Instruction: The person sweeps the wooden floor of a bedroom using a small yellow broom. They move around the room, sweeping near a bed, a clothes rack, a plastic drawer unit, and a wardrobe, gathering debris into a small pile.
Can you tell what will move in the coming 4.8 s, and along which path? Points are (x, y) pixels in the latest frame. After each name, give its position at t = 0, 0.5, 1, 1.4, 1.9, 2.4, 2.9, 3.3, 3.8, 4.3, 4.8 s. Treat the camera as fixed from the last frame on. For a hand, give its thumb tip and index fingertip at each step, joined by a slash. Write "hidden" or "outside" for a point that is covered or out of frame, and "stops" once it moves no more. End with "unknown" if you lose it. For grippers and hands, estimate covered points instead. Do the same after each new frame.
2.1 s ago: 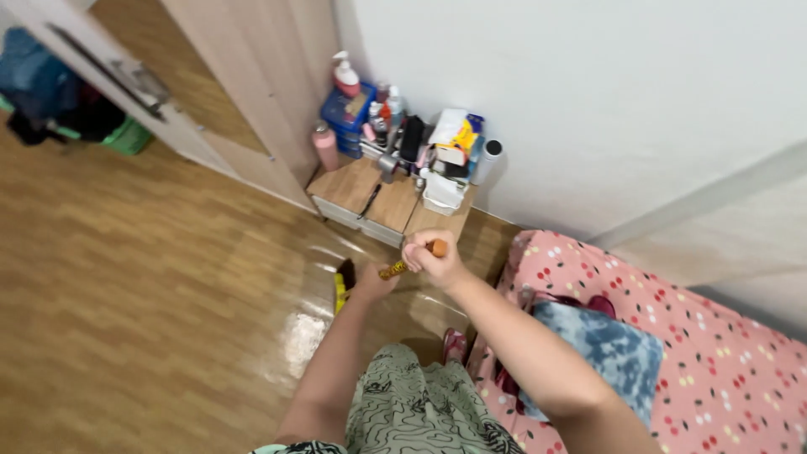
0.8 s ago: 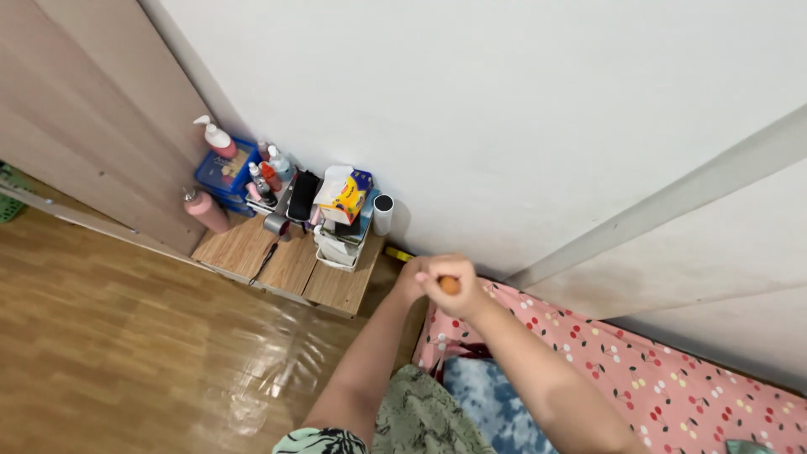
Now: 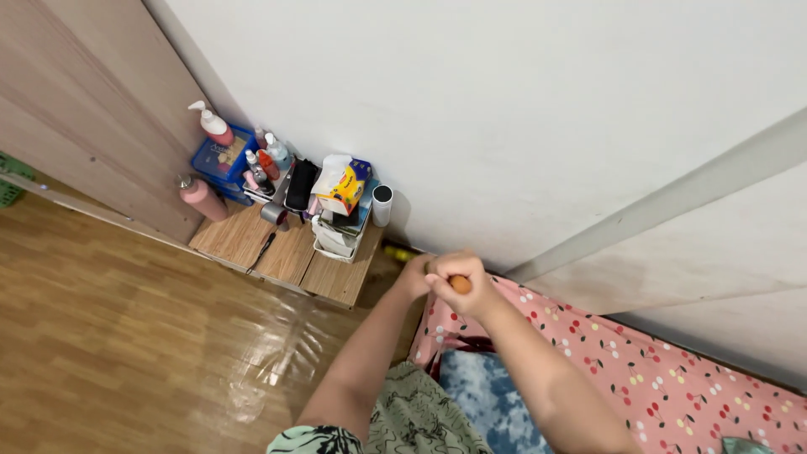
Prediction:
yellow broom with patterned handle: (430, 269) (420, 283) (414, 316) (369, 385) (332, 409) outside outside outside outside (175, 367) (98, 338)
left hand: (449, 275)/(442, 268) (437, 290)/(435, 289) (443, 320)/(444, 298) (402, 376)/(406, 365) (367, 401)/(360, 403) outside/(377, 424) (336, 440)/(335, 431) outside (256, 435)/(257, 419) (235, 355)/(237, 340) (189, 336)/(197, 331)
right hand: (423, 273)/(448, 293) (413, 258)/(437, 280) (406, 313)/(415, 350) (342, 398)/(342, 449) (299, 433)/outside outside outside outside outside (76, 372)/(102, 403) outside

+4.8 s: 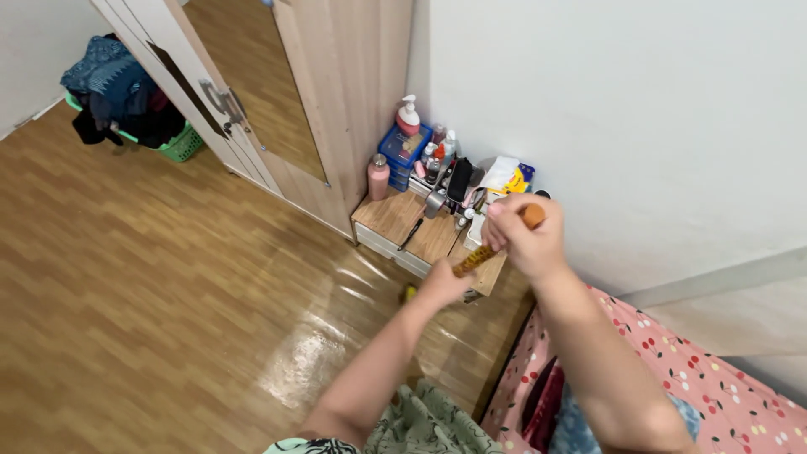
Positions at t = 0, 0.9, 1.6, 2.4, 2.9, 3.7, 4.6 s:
yellow broom with patterned handle: (467, 265) (363, 237) (372, 202) (378, 192) (342, 199) (292, 296) (215, 380)
left hand: (476, 283)/(471, 282) (379, 248)/(375, 243) (383, 211)/(382, 217) (389, 206)/(387, 209) (348, 207)/(341, 207) (312, 286)/(308, 288) (259, 352)/(259, 359)
right hand: (486, 208)/(494, 231) (379, 191)/(388, 211) (362, 169)/(383, 179) (349, 131)/(376, 147) (358, 148)/(380, 161) (258, 282)/(293, 281) (105, 379)/(149, 383)

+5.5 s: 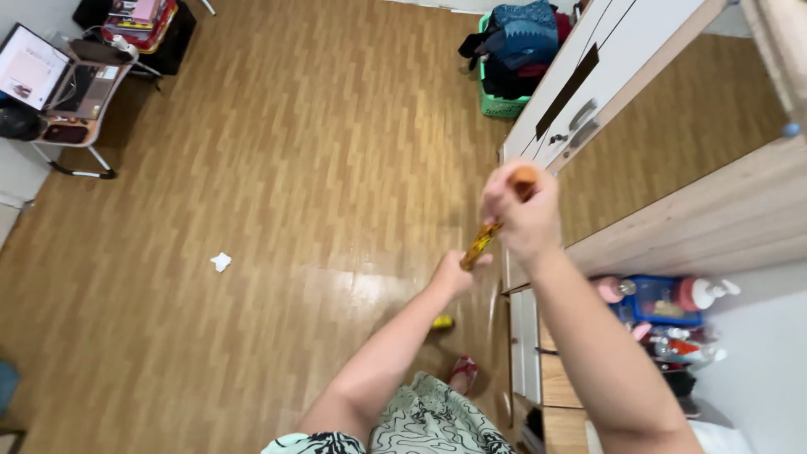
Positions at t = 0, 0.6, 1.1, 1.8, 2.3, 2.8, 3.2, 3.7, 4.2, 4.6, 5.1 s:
yellow broom with patterned handle: (475, 251) (530, 254) (580, 266) (591, 177) (547, 183) (589, 115) (540, 150) (543, 104) (533, 98) (583, 47) (561, 85)
left hand: (489, 262)/(479, 273) (520, 246)/(517, 256) (590, 269)/(579, 250) (563, 204)/(567, 203) (548, 190)/(552, 177) (571, 159)/(571, 161) (550, 165)/(554, 158) (522, 152)/(525, 151) (560, 94)/(559, 100) (585, 75)/(574, 85) (560, 109)/(559, 89)
right hand: (490, 180)/(496, 200) (574, 247)/(593, 273) (585, 220)/(614, 240) (705, 118)/(666, 126) (539, 143)/(567, 154) (632, 19)/(653, 49) (537, 84)/(555, 96) (587, 20)/(599, 48) (512, 55)/(534, 64) outside (567, 26)/(588, 40)

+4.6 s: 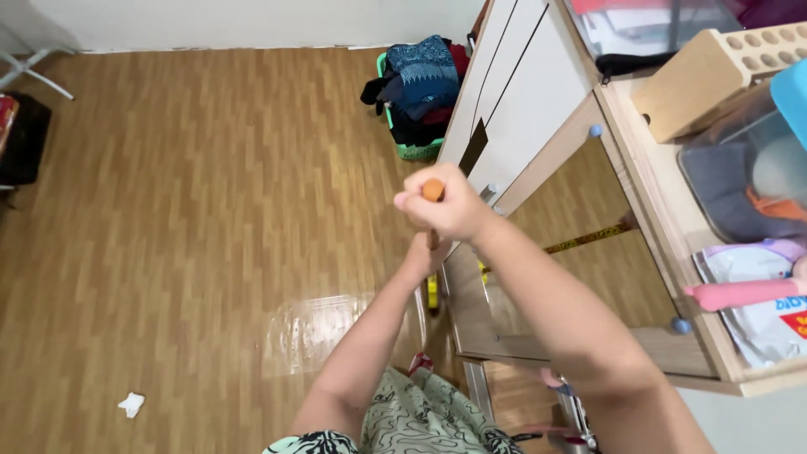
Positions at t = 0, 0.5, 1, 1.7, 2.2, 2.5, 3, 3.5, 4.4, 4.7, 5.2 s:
yellow broom with patterned handle: (432, 241) (425, 265) (420, 252) (409, 192) (418, 122) (401, 140) (370, 123) (389, 80) (414, 25) (405, 50) (391, 28)
left hand: (453, 234)/(445, 245) (441, 256)/(436, 231) (416, 263)/(420, 260) (425, 196)/(427, 189) (431, 159)/(428, 166) (427, 154)/(427, 137) (387, 154)/(380, 161) (414, 112)/(413, 117) (428, 77)/(424, 85) (424, 84)/(418, 92) (400, 71)/(399, 75)
right hand: (396, 200)/(428, 219) (397, 247)/(427, 261) (438, 225)/(450, 253) (380, 156)/(407, 170) (399, 37)/(426, 66) (365, 85)/(391, 95) (364, 60)/(372, 77) outside/(366, 10) outside outside outside

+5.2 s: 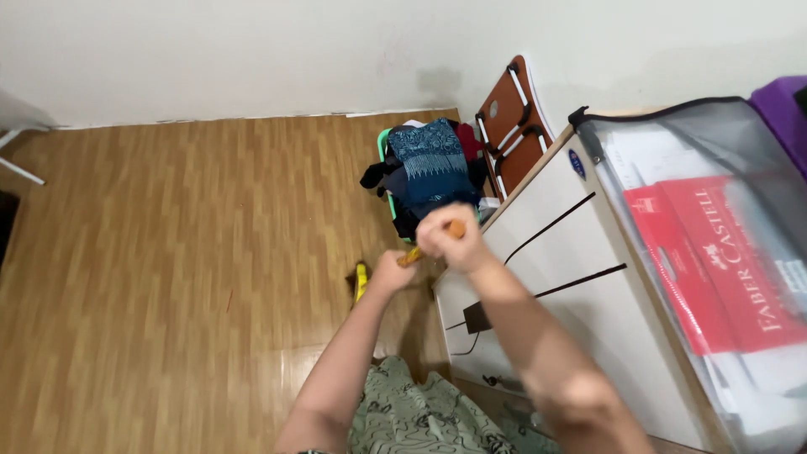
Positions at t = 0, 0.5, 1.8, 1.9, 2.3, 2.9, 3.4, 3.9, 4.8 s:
yellow broom with patterned handle: (410, 257) (427, 176) (365, 163) (354, 167) (350, 117) (324, 132) (328, 77) (331, 70) (356, 53)
left hand: (417, 266)/(415, 267) (443, 203)/(436, 210) (387, 189)/(378, 194) (375, 196)/(367, 201) (372, 156)/(368, 163) (352, 156)/(349, 161) (358, 106)/(355, 113) (353, 105)/(348, 111) (368, 94)/(364, 101)
right hand: (418, 228)/(433, 251) (403, 82)/(417, 120) (348, 110)/(367, 130) (339, 112)/(356, 132) (336, 18)/(345, 51) (298, 78)/(315, 94) outside/(289, 2) (308, 1)/(327, 18) outside

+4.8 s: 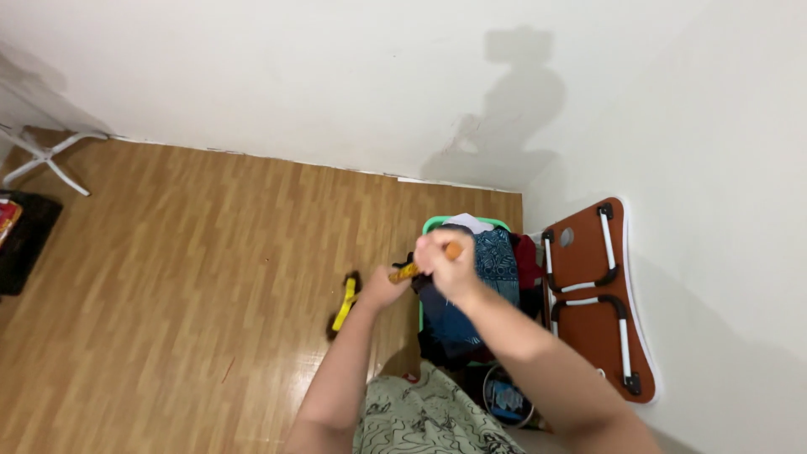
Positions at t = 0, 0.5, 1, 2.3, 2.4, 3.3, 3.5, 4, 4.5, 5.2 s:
yellow broom with patterned handle: (403, 274) (393, 245) (352, 211) (362, 164) (363, 160) (411, 107) (437, 76) (411, 87) (435, 33) (505, 12)
left hand: (412, 281)/(405, 286) (418, 261)/(411, 263) (382, 221)/(376, 219) (387, 191)/(380, 197) (385, 189)/(380, 195) (424, 139)/(413, 144) (444, 117)/(434, 125) (425, 124)/(414, 129) (447, 86)/(437, 92) (503, 50)/(495, 60)
right hand: (415, 239)/(426, 268) (361, 161)/(375, 187) (320, 174)/(341, 194) (333, 104)/(354, 128) (342, 100)/(361, 124) (414, 44)/(424, 64) outside/(462, 17) (408, 12)/(420, 31) outside outside

